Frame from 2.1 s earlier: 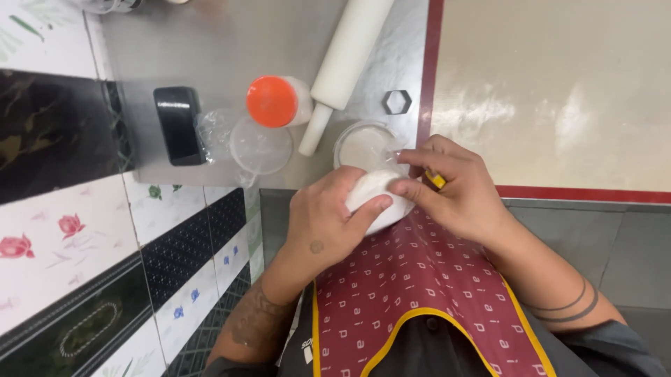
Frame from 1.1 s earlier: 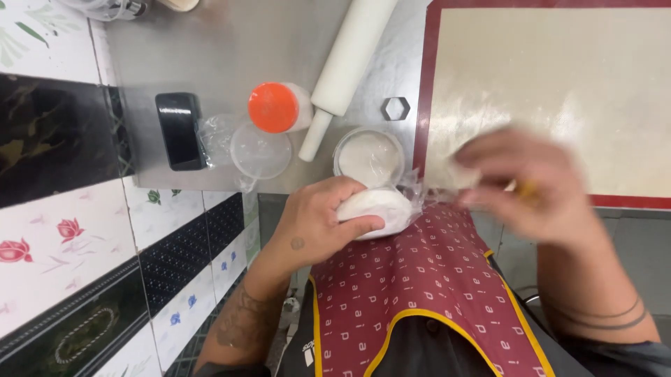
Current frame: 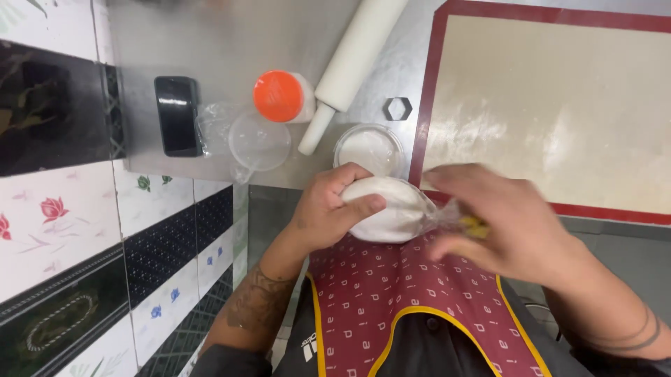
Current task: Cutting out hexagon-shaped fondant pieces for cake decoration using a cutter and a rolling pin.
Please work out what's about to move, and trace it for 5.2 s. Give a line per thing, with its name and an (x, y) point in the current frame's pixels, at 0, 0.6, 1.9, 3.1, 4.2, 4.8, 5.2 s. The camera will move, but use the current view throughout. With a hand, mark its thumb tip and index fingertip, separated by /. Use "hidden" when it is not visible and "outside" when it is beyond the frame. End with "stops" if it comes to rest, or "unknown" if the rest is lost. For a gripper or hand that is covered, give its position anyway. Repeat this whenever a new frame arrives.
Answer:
white fondant disc in plastic wrap: (386, 209) (403, 212) (388, 197) (439, 49) (352, 182) (353, 194) (402, 260)
yellow utility knife: (474, 226) (458, 240) (451, 200) (447, 131) (423, 139) (374, 140) (374, 140)
left hand: (379, 199)/(373, 188) (413, 176)/(381, 189) (381, 166)/(373, 176) (399, 19)/(441, 19) (331, 176)/(335, 157) (336, 196)/(331, 178) (381, 259)/(379, 242)
right hand: (436, 241)/(438, 188) (469, 240)/(426, 200) (416, 221)/(425, 175) (435, 104)/(449, 109) (434, 159)/(436, 149) (591, 149)/(636, 132) (499, 186)/(491, 172)

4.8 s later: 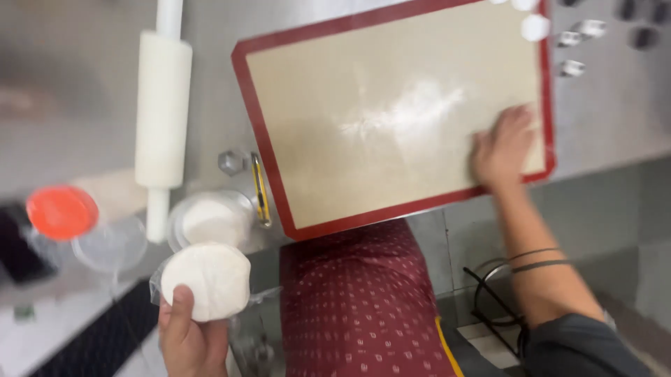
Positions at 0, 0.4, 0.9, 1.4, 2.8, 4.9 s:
white fondant disc in plastic wrap: (207, 281) (298, 320) (303, 312) (284, 283) (303, 178) (303, 178)
left hand: (187, 290)/(194, 260) (272, 328)/(279, 301) (284, 314)/(284, 297) (270, 291)/(268, 276) (312, 204)/(293, 194) unknown
right hand: (476, 134)/(510, 108) (392, 202)/(382, 188) (393, 125)/(387, 93) (422, 115)/(429, 78) (475, 162)/(391, 160) (511, 210)/(496, 191)

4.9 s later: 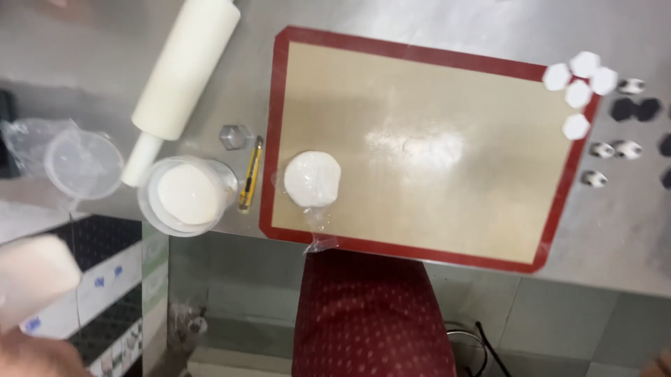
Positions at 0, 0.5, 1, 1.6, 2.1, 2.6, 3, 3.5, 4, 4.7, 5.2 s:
clear plastic jar of white powder: hidden hidden hidden (454, 275) (503, 286) (519, 227) (518, 235) (558, 241) (566, 243) (512, 225) (314, 195)
orange jar lid: hidden hidden hidden (489, 281) (591, 226) (627, 241) stops
right hand: (520, 280)/(511, 256) (383, 325)/(364, 300) (411, 366)/(398, 325) (481, 313)/(492, 254) (576, 241)/(607, 210) (565, 208)/(547, 192) (566, 201)/(543, 185) (586, 219)/(559, 198) (586, 210)/(578, 201) (629, 222)/(611, 220) outside

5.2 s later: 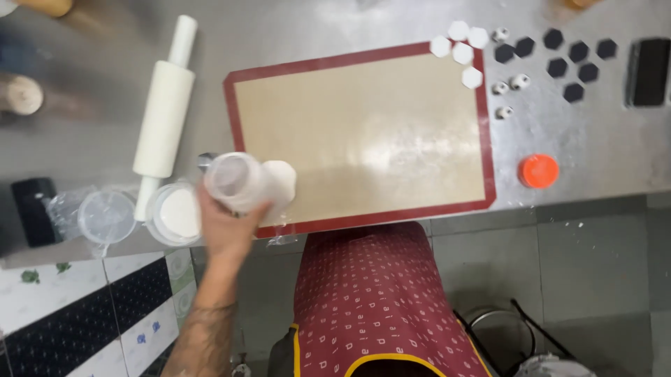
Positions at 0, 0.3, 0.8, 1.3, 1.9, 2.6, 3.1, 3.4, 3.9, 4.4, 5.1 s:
clear plastic jar of white powder: (246, 185) (202, 198) (200, 212) (232, 282) (259, 281) (411, 177) (462, 186) (507, 190) (540, 179) (605, 154) (605, 154)
orange jar lid: (538, 171) (538, 171) (538, 171) (538, 171) (538, 171) (455, 179) (501, 190) (556, 190) (585, 177) (646, 156) (646, 156)
left hand: (278, 201)/(227, 169) (212, 204)/(152, 182) (217, 219)/(164, 196) (247, 291)/(194, 280) (280, 307)/(225, 294) (418, 216)/(407, 166) (486, 211)/(495, 159) (535, 212)/(547, 161) (581, 194)/(588, 155) (374, 215)/(364, 201) (282, 211)/(269, 197)
right hand: (610, 242)/(606, 239) (440, 196)/(437, 194) (478, 184)/(473, 182) (624, 175)/(619, 173) (362, 183)/(362, 161) (457, 194)/(463, 162) (503, 202)/(511, 167) (562, 214)/(553, 165) (573, 188)/(598, 161) (596, 142)/(631, 107) (344, 146)/(344, 120)

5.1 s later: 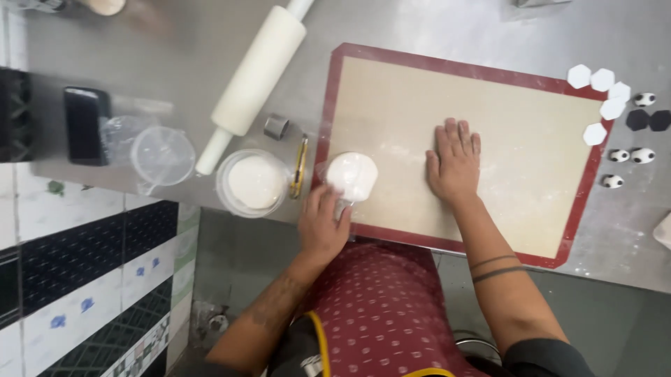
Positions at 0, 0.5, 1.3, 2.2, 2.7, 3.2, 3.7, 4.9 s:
white fondant disc in plastic wrap: (352, 176) (363, 201) (401, 212) (450, 268) (382, 222) (419, 252) (412, 250) (367, 223)
small lump of white fondant: hidden hidden hidden hidden (528, 178) (456, 177) (456, 177) (419, 211)
left hand: (348, 210)/(339, 190) (369, 199)/(343, 172) (393, 185)/(374, 186) (433, 206)/(436, 209) (355, 182)/(372, 185) (414, 239)/(403, 210) (400, 232)/(393, 214) (440, 233)/(423, 183)
right hand: (428, 154)/(438, 126) (382, 194)/(390, 174) (400, 192)/(418, 185) (459, 237)/(447, 220) (518, 182)/(538, 162) (419, 250)/(424, 210) (410, 254)/(413, 225) (455, 210)/(444, 195)

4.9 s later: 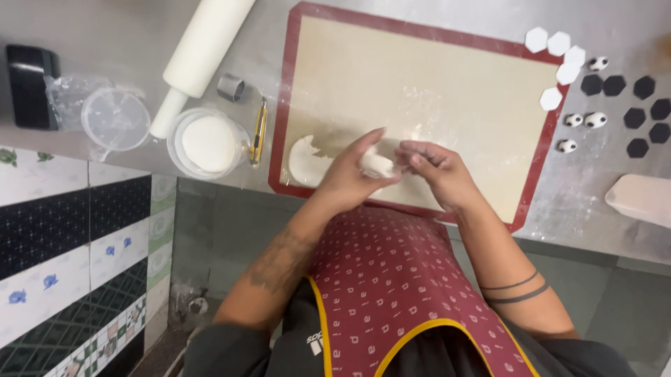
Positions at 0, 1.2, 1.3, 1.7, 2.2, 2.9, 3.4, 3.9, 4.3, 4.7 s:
white fondant disc in plastic wrap: (308, 162) (308, 162) (308, 162) (308, 162) (308, 162) (308, 162) (308, 162) (282, 161) (269, 156) (255, 162)
small lump of white fondant: (380, 163) (401, 143) (407, 145) (403, 158) (423, 174) (398, 166) (459, 147) (407, 132) (392, 128) (392, 128)
left hand: (395, 177)/(380, 131) (394, 160)/(392, 134) (404, 165)/(406, 141) (408, 175)/(398, 143) (408, 191)/(417, 160) (391, 173)/(399, 163) (380, 174)/(385, 172) (295, 171)/(287, 160) (298, 153)/(277, 145) (275, 148)/(272, 146)
right hand: (412, 157)/(403, 145) (402, 148)/(403, 121) (405, 156)/(405, 125) (411, 157)/(414, 140) (456, 166)/(433, 148) (401, 180)/(411, 147) (452, 150)/(458, 139) (402, 151)/(400, 137) (299, 168)/(305, 125) (346, 144)/(345, 138)

